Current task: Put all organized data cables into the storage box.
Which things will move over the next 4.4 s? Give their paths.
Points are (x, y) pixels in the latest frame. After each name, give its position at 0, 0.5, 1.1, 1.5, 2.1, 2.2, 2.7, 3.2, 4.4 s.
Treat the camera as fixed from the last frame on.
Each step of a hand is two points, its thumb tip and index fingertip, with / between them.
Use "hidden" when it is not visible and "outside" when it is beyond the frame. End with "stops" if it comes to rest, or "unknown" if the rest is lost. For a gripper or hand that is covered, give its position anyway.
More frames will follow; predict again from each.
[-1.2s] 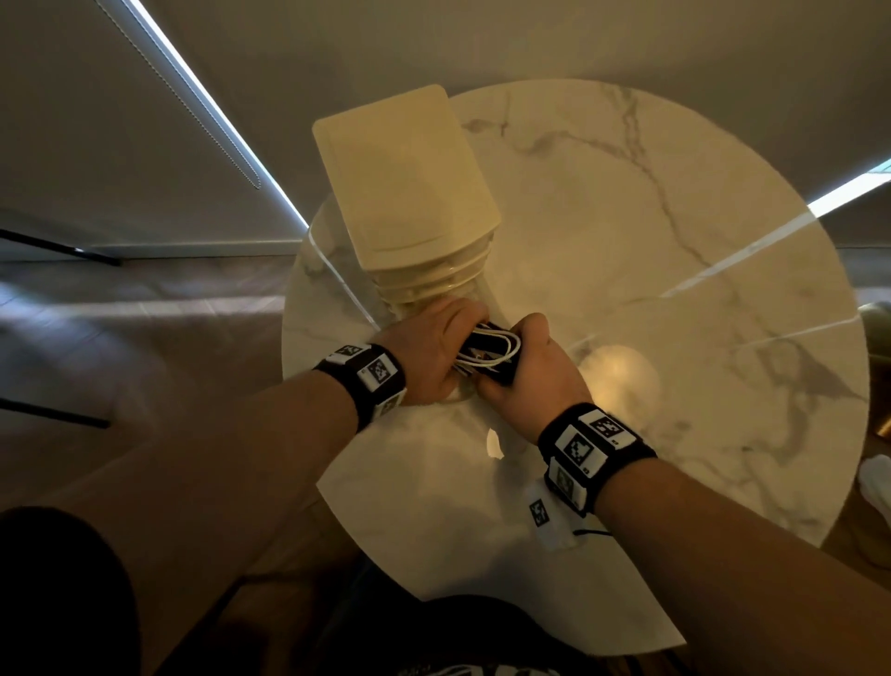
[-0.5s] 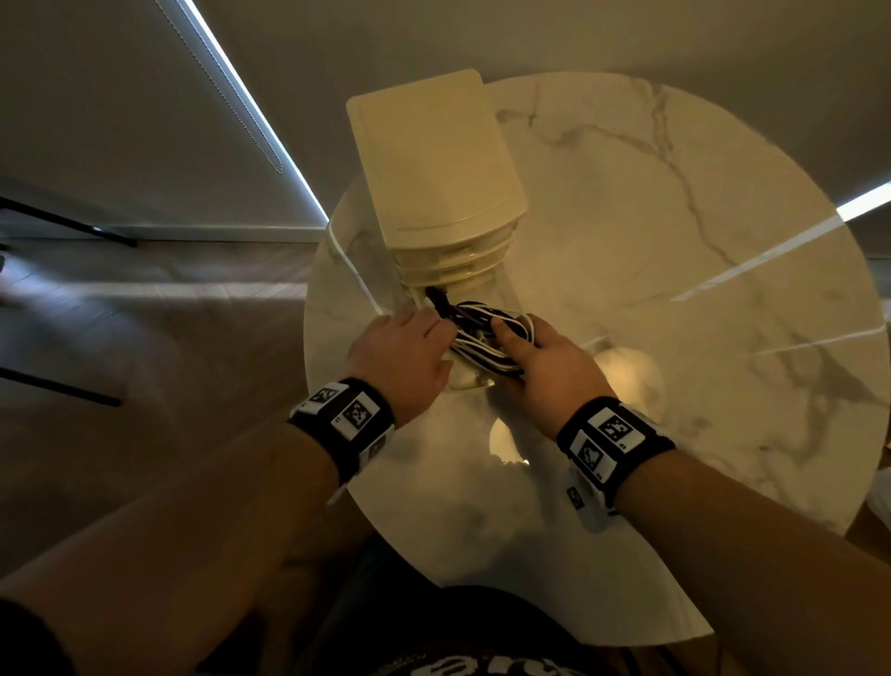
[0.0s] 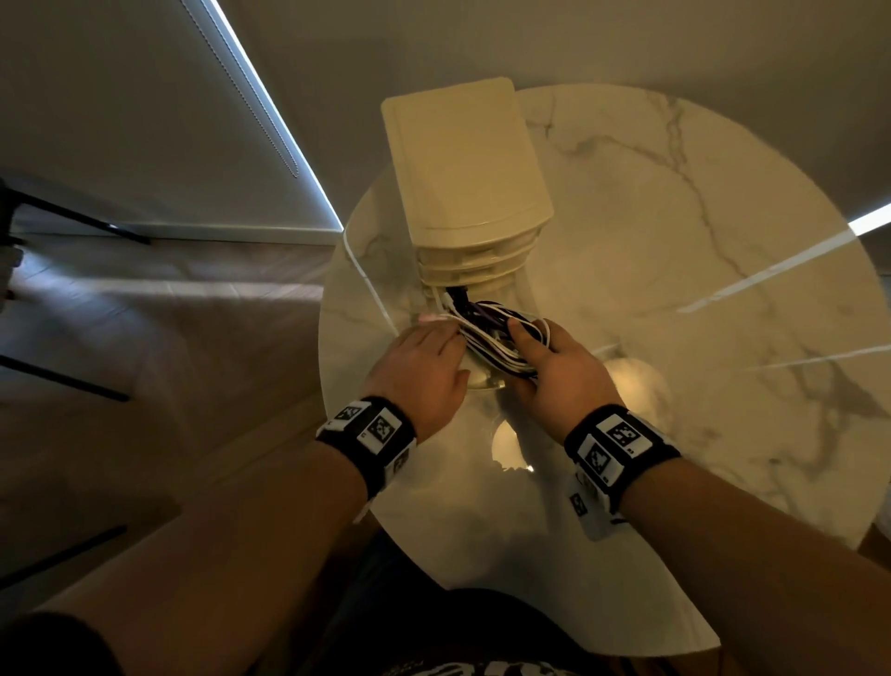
left hand: (461, 371)/(455, 345) (464, 348)/(454, 294) (477, 328)/(484, 323) (493, 395)/(471, 332) (505, 379)/(474, 324) (501, 380)/(476, 324) (496, 358)/(477, 323) (508, 359)/(476, 321) (465, 352)/(464, 293)
right hand: (510, 377)/(515, 322) (511, 374)/(514, 319) (512, 377)/(513, 320) (521, 384)/(519, 320) (548, 369)/(533, 316) (544, 372)/(534, 337) (536, 372)/(536, 342) (532, 363)/(539, 344) (520, 364)/(505, 339)

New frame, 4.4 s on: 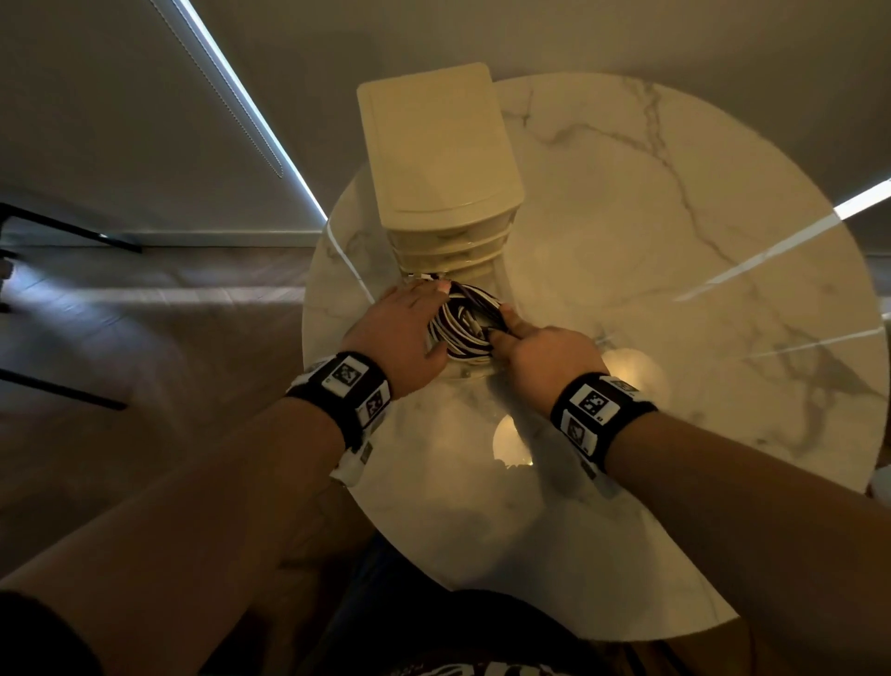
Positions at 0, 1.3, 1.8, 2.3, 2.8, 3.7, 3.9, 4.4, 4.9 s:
bundle of coiled black and white cables: (464, 319) (463, 322) (472, 323) (476, 318) (460, 314) (450, 283) (453, 279) (460, 273) (464, 272)
clear plastic drawer: (466, 351) (466, 351) (466, 351) (466, 351) (461, 340) (445, 299) (450, 293) (450, 274) (451, 268)
left hand: (447, 343)/(444, 284) (418, 267)/(410, 283) (455, 298)/(457, 280) (476, 323)/(462, 273) (434, 250)/(448, 176) (440, 340)/(377, 244) (439, 318)/(390, 236) (450, 295)/(395, 233) (440, 294)/(406, 233)
right hand: (503, 353)/(489, 329) (496, 351)/(488, 331) (495, 351)/(488, 330) (489, 355)/(483, 325) (487, 346)/(485, 322) (484, 324)/(465, 300) (485, 319)/(482, 270) (484, 293)/(482, 260) (476, 292)/(499, 221)

